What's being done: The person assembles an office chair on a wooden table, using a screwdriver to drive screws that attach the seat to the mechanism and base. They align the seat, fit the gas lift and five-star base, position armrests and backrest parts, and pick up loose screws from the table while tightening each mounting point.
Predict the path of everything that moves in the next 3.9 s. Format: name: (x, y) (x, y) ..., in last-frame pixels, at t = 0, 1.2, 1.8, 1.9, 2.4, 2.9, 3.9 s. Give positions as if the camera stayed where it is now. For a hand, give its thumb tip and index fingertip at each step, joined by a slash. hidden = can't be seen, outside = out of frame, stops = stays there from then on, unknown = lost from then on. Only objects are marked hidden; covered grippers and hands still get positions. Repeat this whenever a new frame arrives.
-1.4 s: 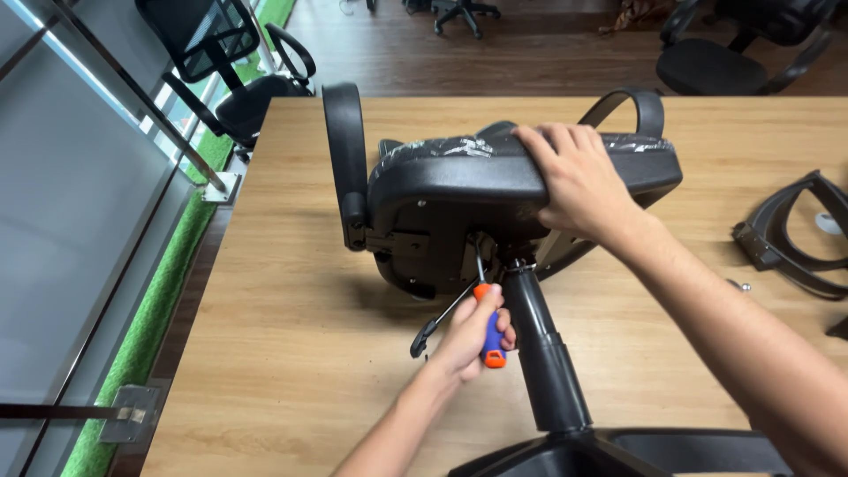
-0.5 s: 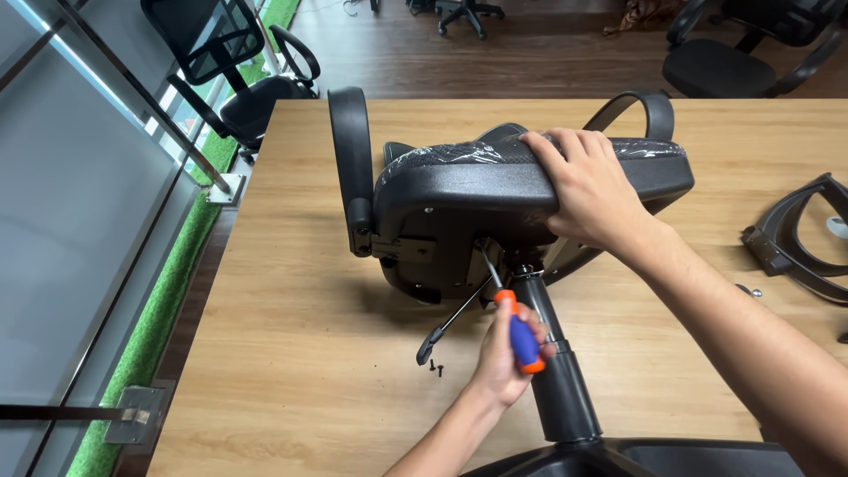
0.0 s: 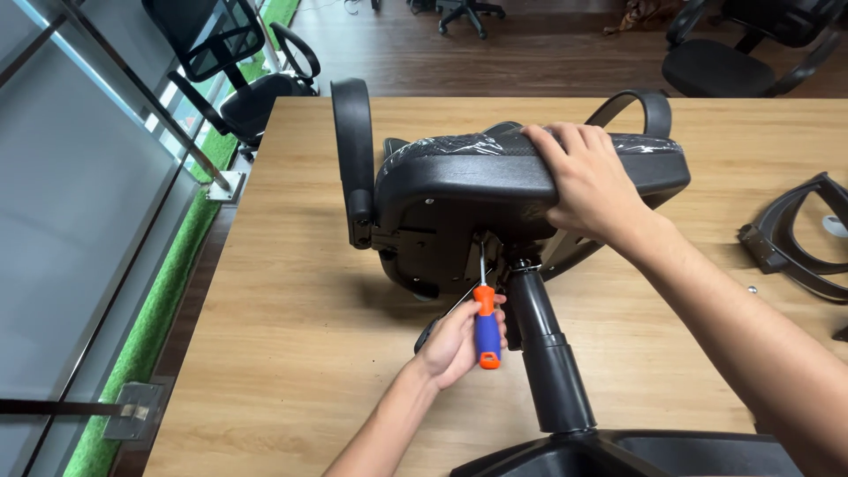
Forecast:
left hand: (480, 299)/(499, 302) (498, 301)/(508, 304) (495, 301)/(485, 304) (489, 307)/(488, 307) (498, 299)/(501, 310) (487, 289)/(483, 300) (473, 294)/(482, 300)

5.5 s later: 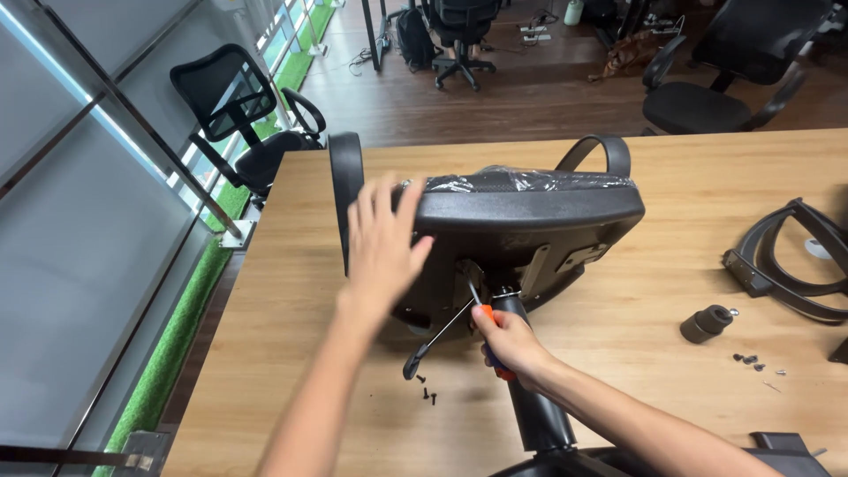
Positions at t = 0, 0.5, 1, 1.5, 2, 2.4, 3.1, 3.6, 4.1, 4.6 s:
left hand: (428, 236)/(414, 185) (422, 233)/(415, 181) (414, 238)/(411, 183) (402, 243)/(410, 186) (401, 244)/(409, 188) (401, 246)/(410, 188) (429, 240)/(395, 198) stops
right hand: (473, 313)/(474, 336) (482, 301)/(480, 328) (489, 306)/(484, 329) (491, 317)/(502, 324) (478, 328)/(480, 332) (496, 313)/(475, 332) (491, 311)/(480, 329) (478, 316)/(489, 334) (489, 311)/(476, 340) (479, 319)/(484, 333)

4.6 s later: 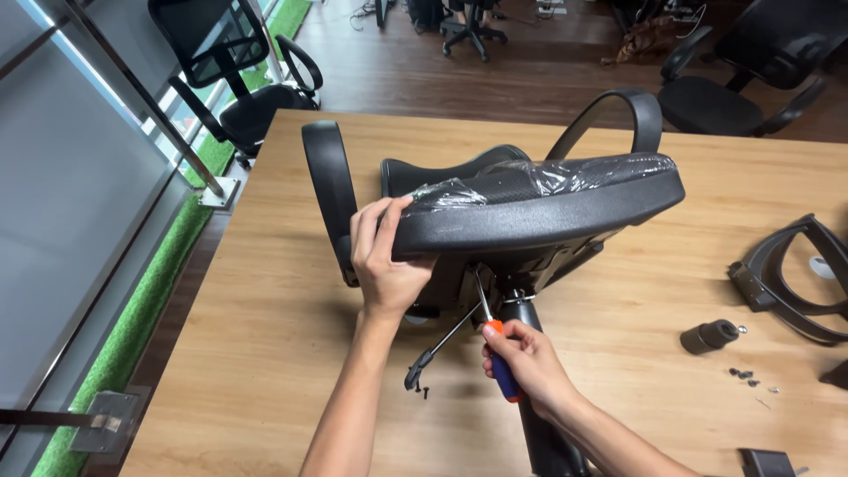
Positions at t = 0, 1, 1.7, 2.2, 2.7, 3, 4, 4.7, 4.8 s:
right hand: (488, 329)/(493, 344) (493, 310)/(488, 341) (496, 296)/(498, 337) (492, 329)/(492, 335) (487, 327)/(488, 350) (494, 332)/(493, 338) (489, 330)/(483, 344) (496, 308)/(490, 342) (491, 308)/(483, 343)

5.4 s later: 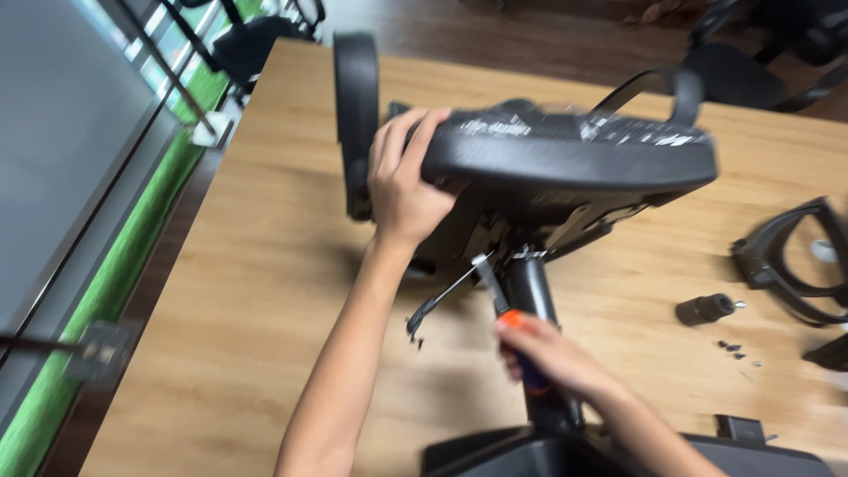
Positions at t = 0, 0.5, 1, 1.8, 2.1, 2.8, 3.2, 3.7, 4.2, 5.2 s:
orange and blue screwdriver: (511, 322) (475, 330) (441, 356) (561, 243) (643, 264) (633, 243) (616, 239) (614, 228) (615, 223) (618, 222)
small black screw: hidden hidden (407, 332) (526, 230) (606, 248) hidden hidden hidden hidden hidden
left hand: (470, 167)/(441, 113) (354, 281)/(350, 271) (404, 341)/(411, 323) (512, 228)/(517, 219) (604, 244)/(608, 242) (617, 173)/(693, 127) (588, 174)/(670, 131) (577, 167)/(656, 117) (577, 166)/(658, 117) (570, 171)/(653, 121)
right hand: (499, 321)/(503, 342) (459, 342)/(473, 351) (445, 361)/(441, 354) (534, 244)/(535, 237) (609, 252)/(615, 242) (608, 224)/(609, 221) (593, 224)/(594, 221) (590, 213)/(589, 212) (597, 209)/(599, 208) (594, 207)/(594, 211)

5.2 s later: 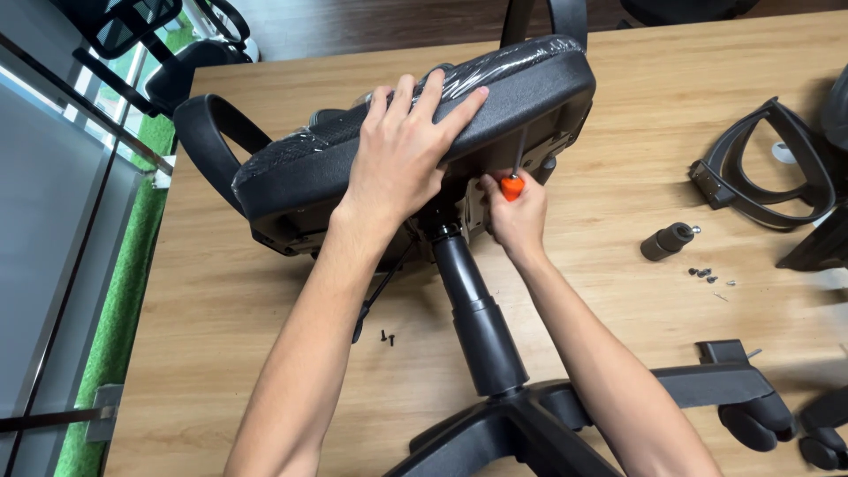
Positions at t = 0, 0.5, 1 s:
orange and blue screwdriver: (511, 188) (508, 202) (524, 216)
right hand: (485, 178)/(487, 181) (490, 180)/(483, 183) (507, 204)/(508, 206)

